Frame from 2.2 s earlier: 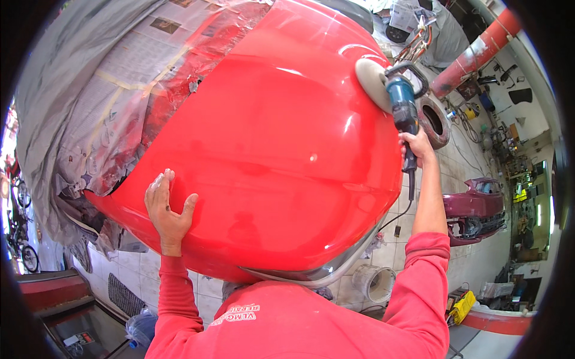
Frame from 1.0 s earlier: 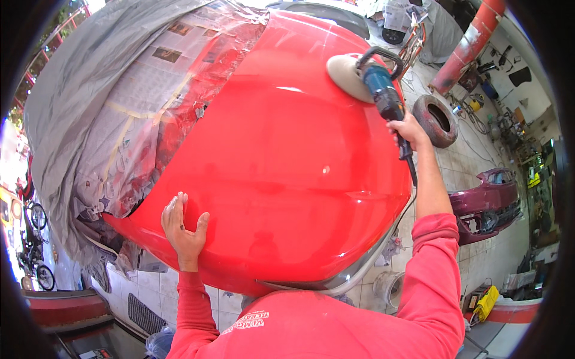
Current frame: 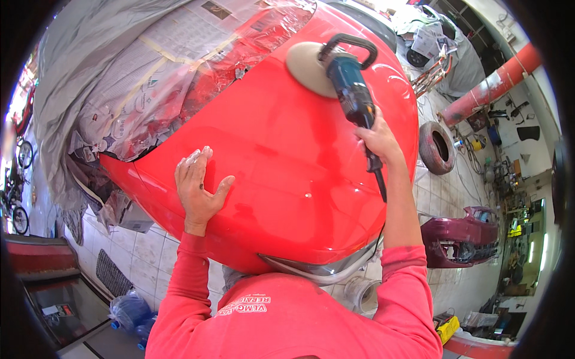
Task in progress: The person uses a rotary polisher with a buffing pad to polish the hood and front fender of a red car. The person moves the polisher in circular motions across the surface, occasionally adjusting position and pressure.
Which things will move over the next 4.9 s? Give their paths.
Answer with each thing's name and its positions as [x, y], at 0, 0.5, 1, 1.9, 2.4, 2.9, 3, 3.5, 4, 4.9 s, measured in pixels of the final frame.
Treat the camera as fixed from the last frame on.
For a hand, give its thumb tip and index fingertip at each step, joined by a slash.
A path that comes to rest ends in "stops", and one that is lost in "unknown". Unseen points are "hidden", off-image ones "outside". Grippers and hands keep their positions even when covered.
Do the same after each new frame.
teal and black rotary polisher with buffing pad: [348, 80] [375, 101] [416, 154] [349, 97] [411, 160] [371, 123] [348, 109] [381, 152] [400, 181] [323, 152]
left hand: [226, 176]/[206, 148] [227, 174]/[207, 147] [230, 175]/[211, 147] [228, 178]/[207, 151] [230, 175]/[210, 146] [226, 176]/[208, 147] [225, 176]/[206, 148] [223, 174]/[206, 146] [304, 180]/[296, 137] [332, 100]/[317, 99]
right hand: [356, 131]/[369, 109] [380, 154]/[392, 133] [408, 203]/[418, 187] [364, 157]/[375, 128] [405, 215]/[418, 194] [374, 186]/[391, 159] [357, 176]/[376, 146] [382, 217]/[401, 187] [389, 241]/[410, 215] [323, 229]/[355, 189]

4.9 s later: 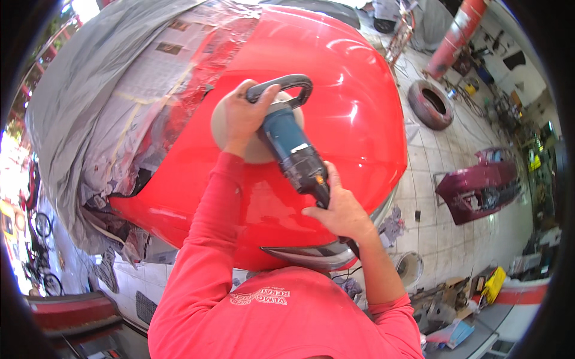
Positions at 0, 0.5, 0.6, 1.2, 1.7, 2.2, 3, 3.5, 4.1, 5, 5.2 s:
teal and black rotary polisher with buffing pad: [286, 136] [407, 170] [401, 170] [238, 154] [392, 170] [385, 167] [368, 171] [399, 173] [298, 169] [378, 167] [322, 150]
left hand: [277, 88]/[266, 93] [431, 141]/[417, 125] [425, 140]/[411, 124] [227, 102]/[222, 100] [413, 140]/[410, 129] [410, 136]/[403, 124] [389, 133]/[383, 121] [425, 145]/[417, 134] [306, 116]/[296, 107] [406, 135]/[395, 124] [333, 101]/[320, 92]
right hand: [309, 209]/[331, 163] [391, 229]/[417, 206] [384, 231]/[411, 205] [263, 232]/[286, 187] [376, 231]/[397, 205] [371, 236]/[387, 205] [361, 244]/[377, 212] [393, 235]/[405, 209] [308, 263]/[311, 235] [367, 249]/[370, 231] [358, 232]/[364, 222]

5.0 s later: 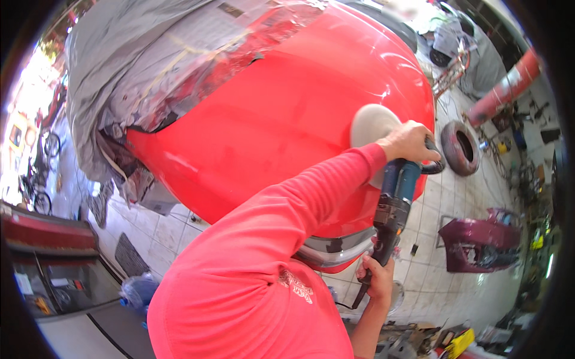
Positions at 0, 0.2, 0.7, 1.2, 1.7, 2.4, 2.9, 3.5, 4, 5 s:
teal and black rotary polisher with buffing pad: [400, 181] [354, 146] [337, 91] [348, 42] [350, 61] [384, 68] [369, 60] [361, 51] [434, 106] [323, 35]
left hand: [434, 159]/[427, 146] [377, 102]/[367, 91] [322, 52]/[315, 40] [345, 15]/[341, 9] [338, 23]/[332, 16] [395, 47]/[392, 42] [380, 42]/[377, 39] [364, 27]/[358, 25] [446, 85]/[445, 83] [317, 8]/[317, 7]
right hand: [365, 258]/[372, 242] [363, 237]/[371, 229] [390, 159]/[395, 150] [383, 91]/[387, 86] [393, 108]/[396, 104] [386, 120]/[389, 116] [355, 108]/[356, 103] [354, 104]/[354, 92] [420, 152]/[419, 146] [315, 84]/[315, 83]

